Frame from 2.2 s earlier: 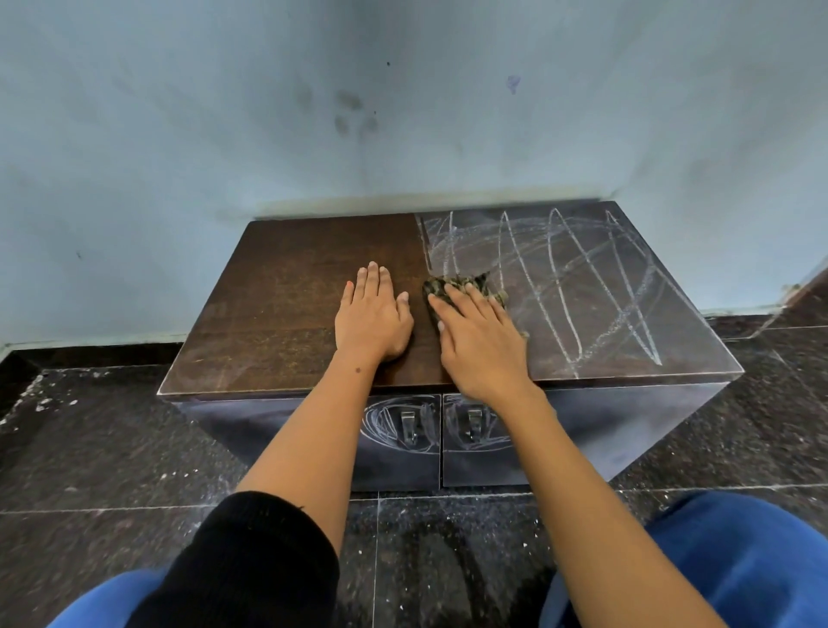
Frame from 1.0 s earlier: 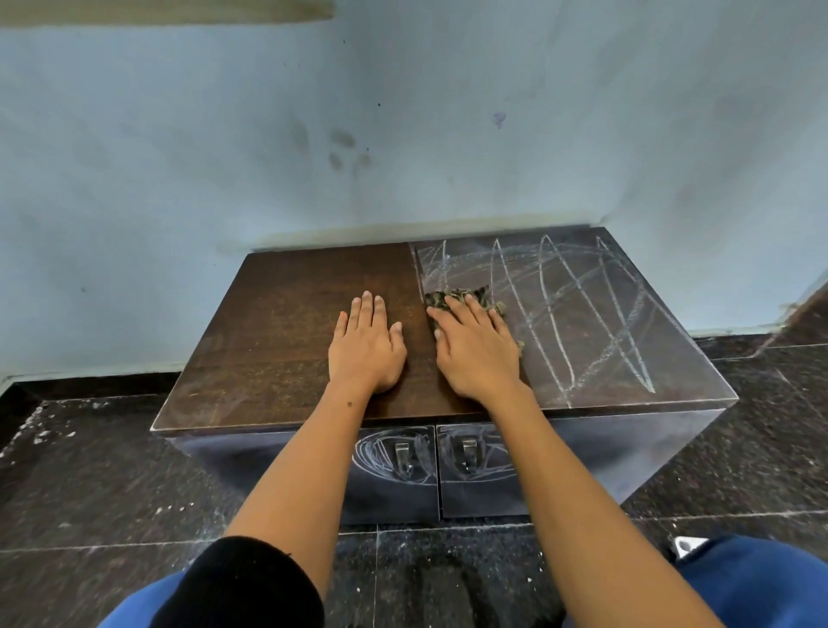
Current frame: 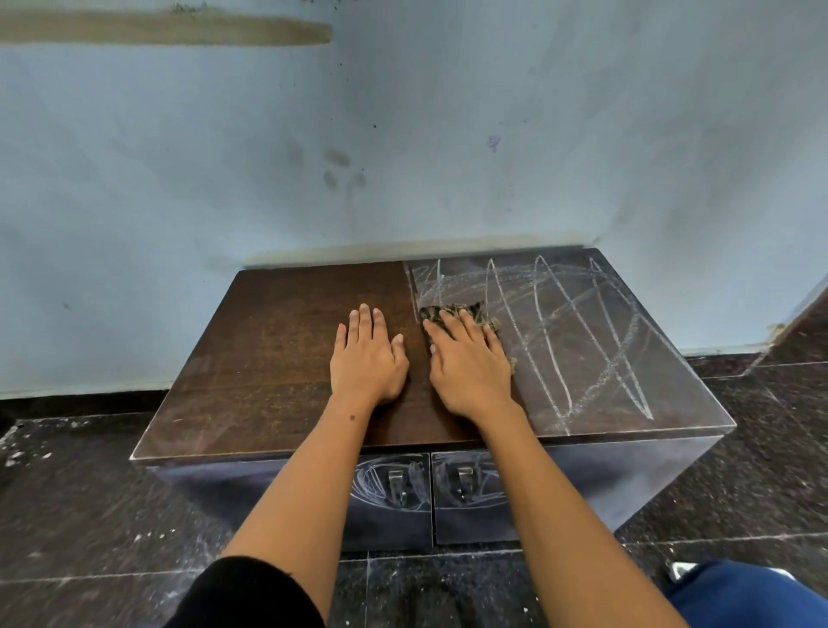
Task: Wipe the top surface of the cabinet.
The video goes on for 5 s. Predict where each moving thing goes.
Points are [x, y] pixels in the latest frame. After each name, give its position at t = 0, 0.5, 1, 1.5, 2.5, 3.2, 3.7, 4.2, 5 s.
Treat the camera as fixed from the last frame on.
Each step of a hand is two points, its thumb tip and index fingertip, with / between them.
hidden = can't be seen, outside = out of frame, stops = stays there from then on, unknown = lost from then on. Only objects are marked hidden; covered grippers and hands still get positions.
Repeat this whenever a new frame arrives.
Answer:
dark checked cleaning cloth: [457, 316] [458, 314] [459, 315] [455, 318] [453, 334] [445, 292] [407, 254] [416, 253] [468, 264]
right hand: [433, 340]/[426, 314] [433, 338]/[429, 308] [434, 346]/[428, 312] [428, 352]/[417, 317] [427, 361]/[421, 332] [418, 310]/[410, 288] [392, 271]/[383, 255] [401, 270]/[394, 252] [446, 282]/[441, 263]

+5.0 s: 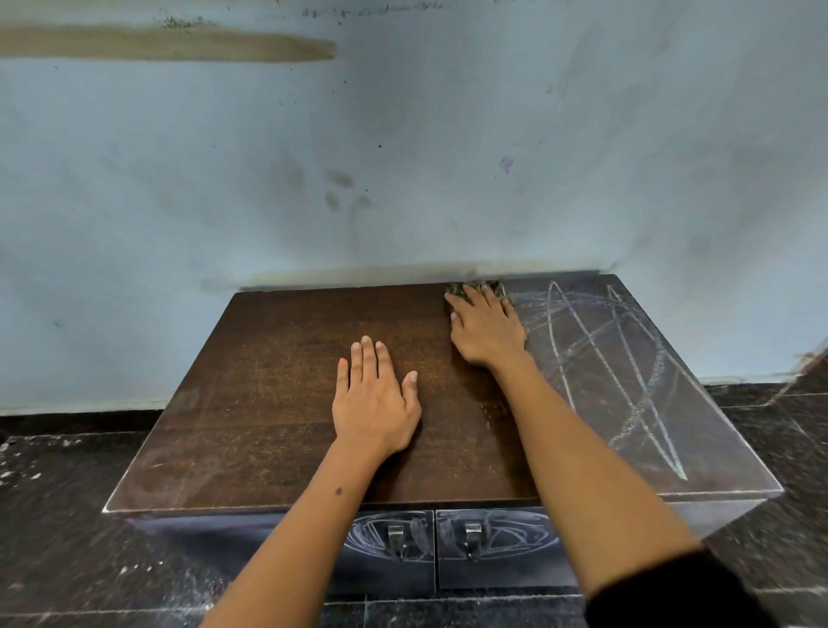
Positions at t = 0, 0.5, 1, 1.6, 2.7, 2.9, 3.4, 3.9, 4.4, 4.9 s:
dark checked cleaning cloth: [477, 291] [486, 312] [506, 342] [514, 340] [549, 368] [571, 408] [578, 398] [622, 409] [614, 414] [601, 367]
left hand: [409, 368]/[378, 337] [457, 375]/[427, 338] [456, 372]/[429, 337] [464, 382]/[432, 347] [495, 380]/[468, 345] [496, 380]/[467, 345] [496, 381]/[468, 345] [497, 382]/[469, 345] [496, 379]/[468, 342] [504, 365]/[484, 329]
right hand: [454, 311]/[449, 289] [464, 336]/[453, 312] [484, 367]/[471, 339] [496, 369]/[480, 343] [530, 399]/[511, 369] [549, 453]/[528, 414] [554, 434]/[529, 398] [589, 446]/[574, 398] [587, 456]/[564, 408] [586, 400]/[557, 374]

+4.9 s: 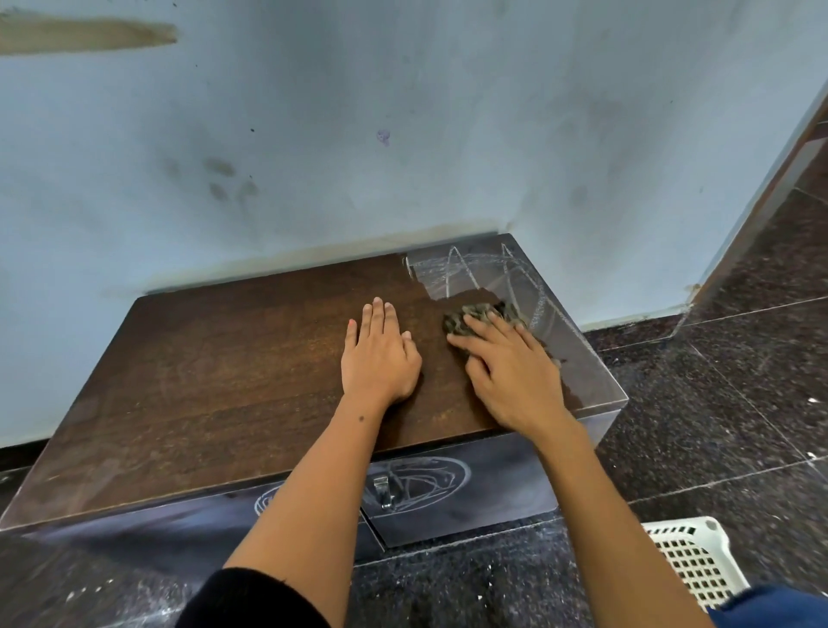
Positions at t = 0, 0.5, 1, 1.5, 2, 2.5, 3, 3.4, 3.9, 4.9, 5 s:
dark checked cleaning cloth: [481, 317] [481, 318] [471, 306] [447, 273] [417, 253] [408, 246] [411, 246] [445, 239] [465, 246] [498, 282] [511, 311]
right hand: [468, 349]/[447, 330] [464, 346]/[445, 330] [456, 331]/[440, 312] [439, 298]/[424, 281] [392, 271]/[384, 254] [385, 267]/[378, 248] [388, 267]/[379, 246] [416, 252]/[416, 236] [449, 264]/[440, 244] [484, 304]/[472, 281] [498, 338]/[481, 310]

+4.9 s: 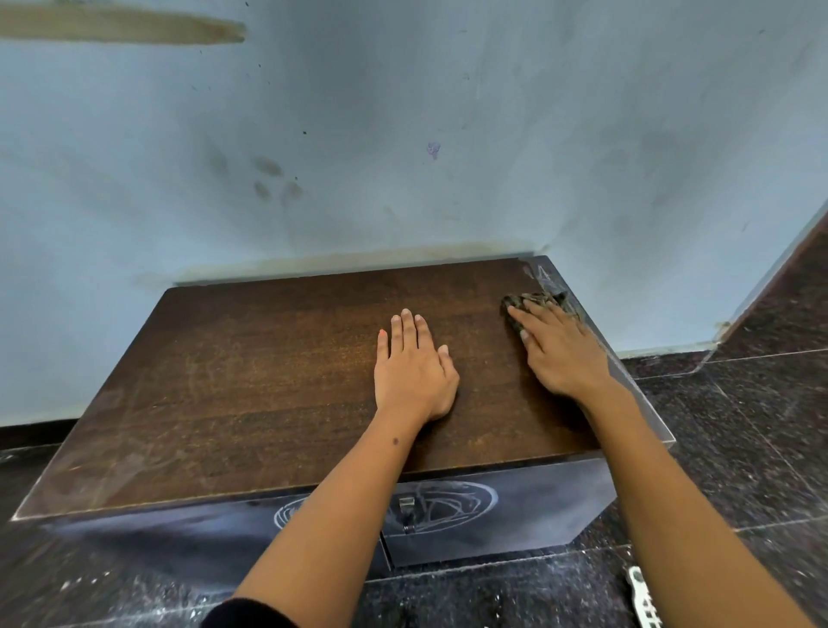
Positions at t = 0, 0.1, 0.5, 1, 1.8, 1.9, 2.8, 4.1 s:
dark checked cleaning cloth: [538, 306] [552, 337] [550, 317] [563, 325] [602, 348] [589, 322] [564, 282] [565, 306]
left hand: [441, 342]/[416, 310] [442, 342]/[415, 311] [440, 342]/[416, 311] [440, 343]/[417, 313] [442, 343]/[418, 312] [442, 344]/[418, 312] [442, 341]/[418, 310] [426, 371]/[407, 336]
right hand: [522, 327]/[510, 302] [537, 364]/[520, 333] [533, 339]/[517, 315] [543, 348]/[526, 323] [593, 370]/[571, 345] [584, 345]/[564, 323] [554, 296]/[540, 279] [537, 321]/[533, 291]

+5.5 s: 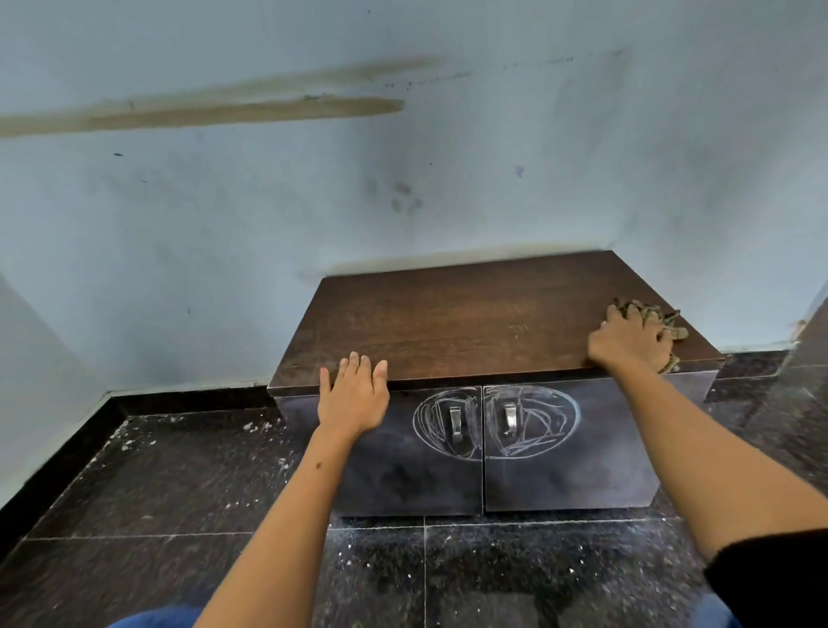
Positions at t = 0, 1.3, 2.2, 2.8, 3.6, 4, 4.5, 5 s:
dark checked cleaning cloth: [649, 321] [519, 289] [495, 336] [541, 359] [546, 381] [548, 378] [559, 373] [590, 371]
left hand: [378, 363]/[366, 358] [377, 354]/[358, 345] [433, 369]/[403, 357] [450, 389]/[424, 358] [459, 404]/[434, 361] [466, 404]/[437, 360] [479, 410]/[453, 361] [483, 406]/[456, 360]
right hand: [607, 329]/[617, 309] [488, 298]/[486, 280] [477, 357]/[462, 335] [529, 403]/[510, 354] [527, 401]/[537, 375] [541, 404]/[534, 377] [558, 403]/[541, 377] [586, 403]/[573, 375]

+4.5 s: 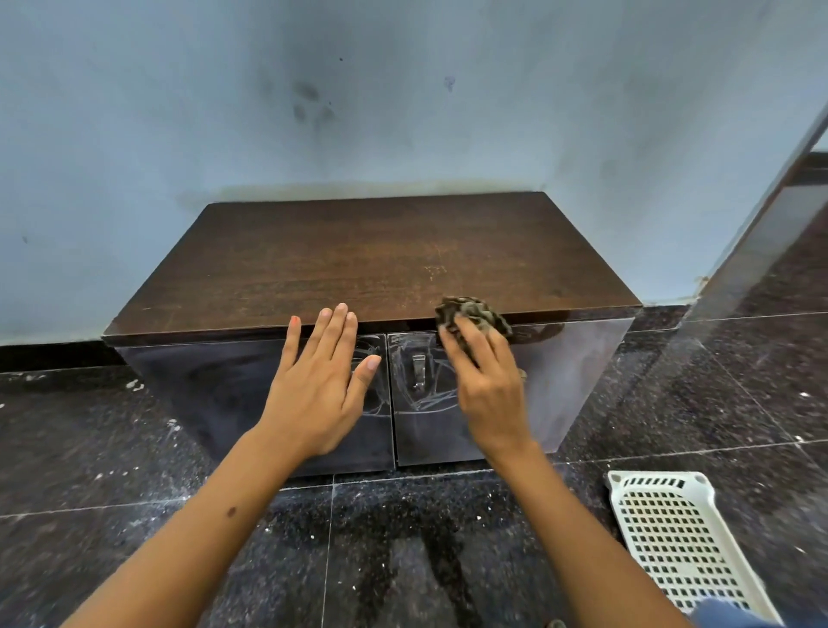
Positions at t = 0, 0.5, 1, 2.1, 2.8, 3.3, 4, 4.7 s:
dark checked cleaning cloth: [474, 320] [507, 318] [519, 317] [414, 326] [336, 331] [282, 331] [151, 343] [345, 332]
left hand: [370, 361]/[350, 303] [375, 356]/[353, 302] [373, 355]/[354, 302] [253, 351]/[225, 311] [193, 353]/[174, 317] [145, 348]/[125, 326] [60, 356]/[63, 345] [297, 355]/[285, 299]
right hand: [470, 353]/[454, 324] [501, 353]/[489, 322] [508, 351]/[504, 323] [410, 361]/[402, 331] [321, 364]/[308, 337] [269, 365]/[258, 343] [126, 403]/[110, 369] [330, 366]/[323, 353]

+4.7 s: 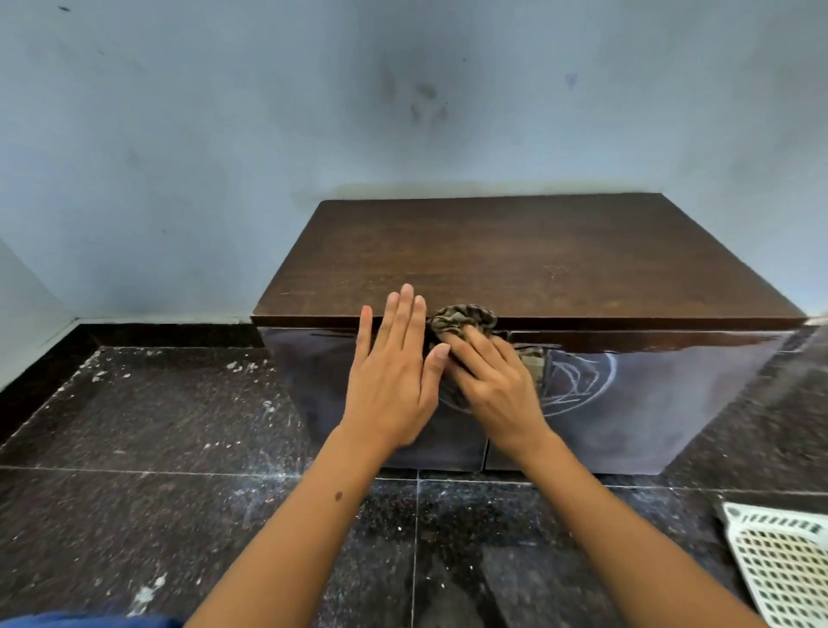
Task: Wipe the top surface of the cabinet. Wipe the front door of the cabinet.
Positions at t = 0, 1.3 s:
dark checked cleaning cloth: [468, 326] [585, 357]
left hand: [441, 344]/[419, 290] [588, 317]/[595, 337]
right hand: [453, 359]/[445, 346] [600, 346]/[617, 327]

